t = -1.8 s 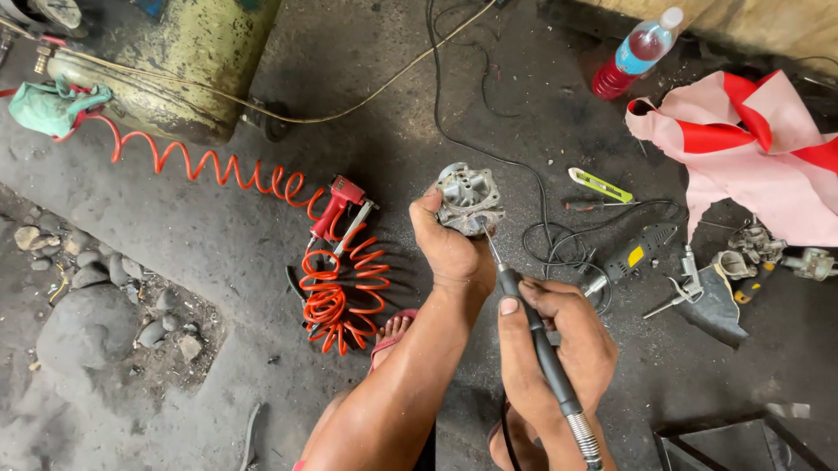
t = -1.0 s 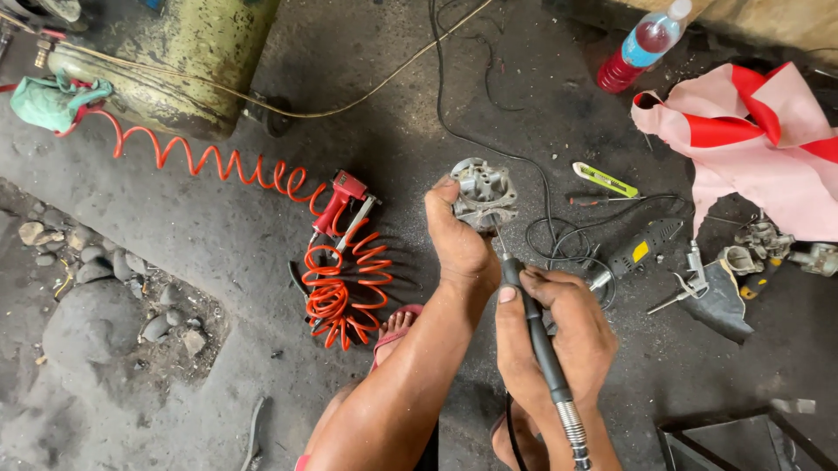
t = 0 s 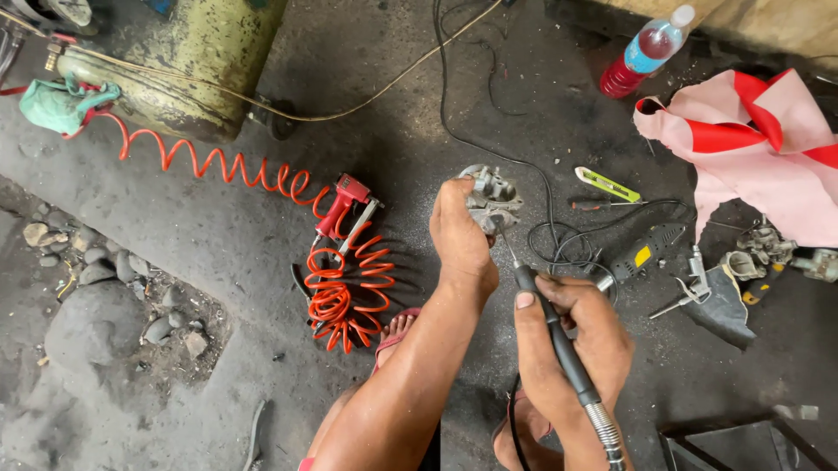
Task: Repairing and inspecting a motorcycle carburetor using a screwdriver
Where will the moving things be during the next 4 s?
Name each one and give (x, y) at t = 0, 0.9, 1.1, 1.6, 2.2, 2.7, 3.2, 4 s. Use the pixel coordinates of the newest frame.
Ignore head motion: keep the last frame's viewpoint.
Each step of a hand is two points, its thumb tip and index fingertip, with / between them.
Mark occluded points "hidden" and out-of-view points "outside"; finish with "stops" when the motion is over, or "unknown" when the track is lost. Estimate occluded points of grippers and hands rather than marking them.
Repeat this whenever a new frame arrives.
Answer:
silver metal carburetor body: (490, 200) (486, 200) (482, 200) (481, 200) (473, 201) (478, 203) (470, 201) (466, 195)
black flex-shaft rotary tool handpiece: (557, 335) (561, 336) (558, 336) (547, 342) (539, 341) (523, 341) (522, 335) (515, 341)
left hand: (466, 184)/(475, 188) (458, 186)/(473, 186) (455, 184)/(470, 188) (447, 192)/(476, 185) (440, 198)/(470, 186) (439, 203)/(482, 188) (434, 201)/(480, 186) (428, 198)/(473, 178)
right hand: (529, 296)/(541, 291) (529, 299)/(539, 294) (526, 299)/(538, 295) (519, 303)/(532, 296) (513, 303)/(524, 297) (502, 302)/(517, 295) (499, 299)/(513, 292) (492, 302)/(506, 289)

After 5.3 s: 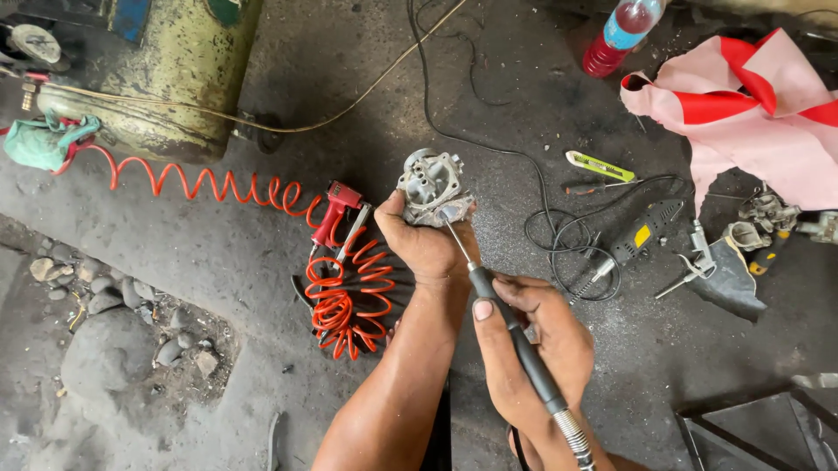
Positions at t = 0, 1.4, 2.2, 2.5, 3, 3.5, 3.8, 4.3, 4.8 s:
silver metal carburetor body: (433, 188) (482, 198) (486, 200) (487, 200) (483, 199) (476, 196) (479, 200) (492, 203) (498, 206)
black flex-shaft rotary tool handpiece: (517, 339) (540, 328) (534, 318) (532, 317) (536, 317) (556, 332) (555, 331) (548, 321) (548, 323)
left hand: (398, 196)/(422, 167) (462, 178)/(474, 188) (465, 184)/(478, 185) (465, 183)/(476, 188) (459, 183)/(471, 186) (451, 160)/(468, 180) (452, 163)/(478, 185) (475, 173)/(482, 174) (483, 177)/(490, 176)
right hand: (485, 305)/(497, 290) (511, 292)/(523, 282) (510, 286)/(523, 277) (508, 286)/(522, 277) (508, 283)/(518, 275) (526, 291)/(539, 285) (527, 292)/(538, 289) (519, 284)/(531, 280) (520, 285)/(534, 283)

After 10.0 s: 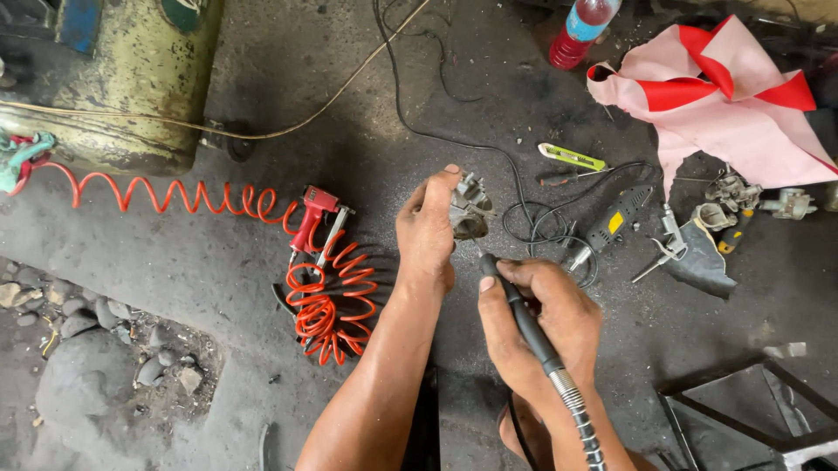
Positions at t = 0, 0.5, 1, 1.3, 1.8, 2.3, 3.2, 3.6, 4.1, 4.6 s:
silver metal carburetor body: (467, 207) (469, 207) (464, 205) (469, 206) (464, 205) (457, 204) (436, 191) (439, 192) (444, 193) (452, 193)
black flex-shaft rotary tool handpiece: (521, 314) (520, 315) (522, 314) (523, 314) (515, 316) (505, 318) (517, 341) (499, 330) (498, 317) (508, 312)
left hand: (454, 174)/(458, 171) (454, 172)/(459, 178) (453, 175)/(458, 177) (457, 175)/(460, 179) (451, 177)/(458, 175) (446, 173)/(453, 180) (403, 172)/(429, 173) (408, 173)/(432, 171) (416, 172)/(431, 167) (431, 170)/(437, 164)
right hand: (492, 280)/(502, 275) (492, 282)/(501, 277) (491, 281)/(502, 278) (491, 283)/(503, 278) (486, 285)/(498, 279) (479, 280)/(492, 268) (486, 300)/(496, 292) (473, 293)/(485, 286) (471, 284)/(484, 279) (477, 282)/(490, 278)

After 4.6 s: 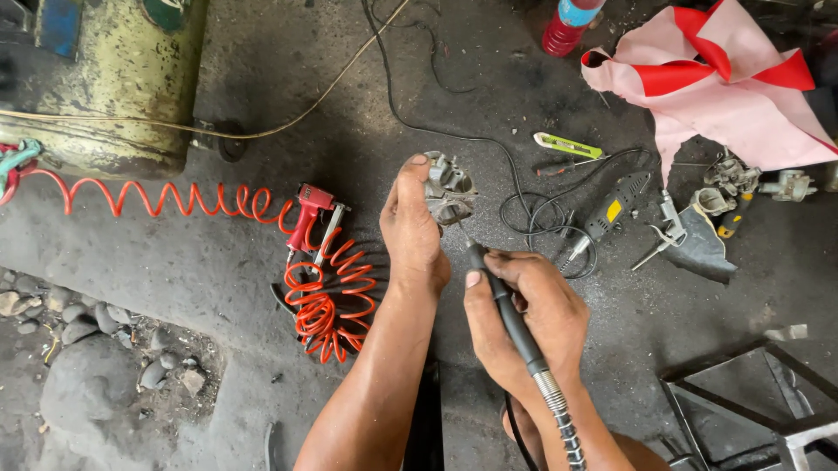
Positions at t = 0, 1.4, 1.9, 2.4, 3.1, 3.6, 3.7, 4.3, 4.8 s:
black flex-shaft rotary tool handpiece: (507, 309) (511, 312) (502, 310) (491, 313) (484, 318) (479, 313) (478, 314) (488, 307) (497, 305)
left hand: (425, 165)/(431, 159) (438, 169)/(442, 165) (427, 170)/(437, 164) (422, 169)/(431, 170) (413, 170)/(428, 177) (412, 176)/(430, 177) (410, 175)/(431, 176) (419, 155)/(436, 177) (407, 163)/(422, 168)
right hand: (475, 279)/(488, 275) (481, 279)/(494, 271) (473, 279)/(486, 272) (464, 280)/(478, 266) (459, 274)/(469, 270) (455, 272)/(464, 263) (456, 271)/(463, 263) (464, 270)/(472, 259) (467, 275)/(480, 268)

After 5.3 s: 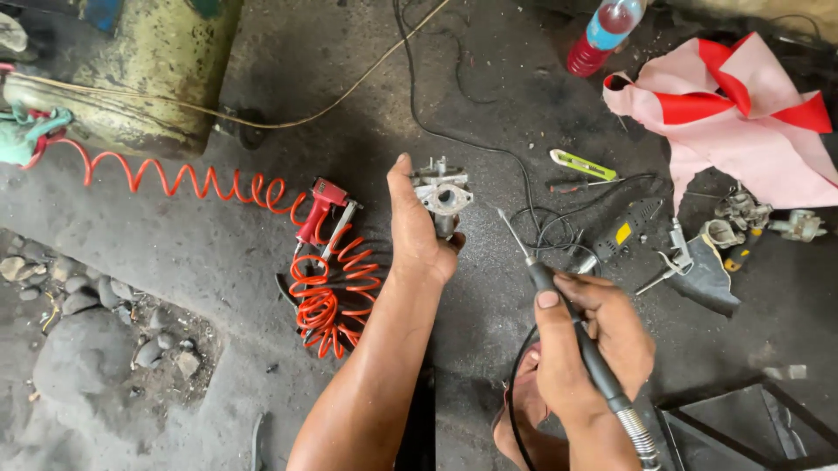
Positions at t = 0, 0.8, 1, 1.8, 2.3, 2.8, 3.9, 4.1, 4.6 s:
silver metal carburetor body: (443, 194) (459, 205) (457, 202) (485, 210) (484, 210) (487, 214) (465, 206) (469, 206) (482, 208)
black flex-shaft rotary tool handpiece: (580, 335) (546, 339) (556, 338) (534, 329) (537, 327) (532, 330) (541, 341) (536, 335) (546, 330)
left hand: (404, 163)/(433, 188) (425, 165)/(450, 196) (423, 167)/(449, 193) (475, 174)/(475, 184) (475, 176)/(476, 184) (475, 180)/(478, 180) (435, 175)/(452, 200) (441, 176)/(457, 195) (467, 182)/(470, 175)
right hand: (545, 298)/(559, 291) (516, 301)/(527, 296) (526, 301)/(536, 294) (507, 295)/(520, 293) (507, 295)/(520, 297) (508, 296)/(519, 296) (512, 302)/(520, 297) (509, 300)/(517, 294) (516, 295)/(528, 291)

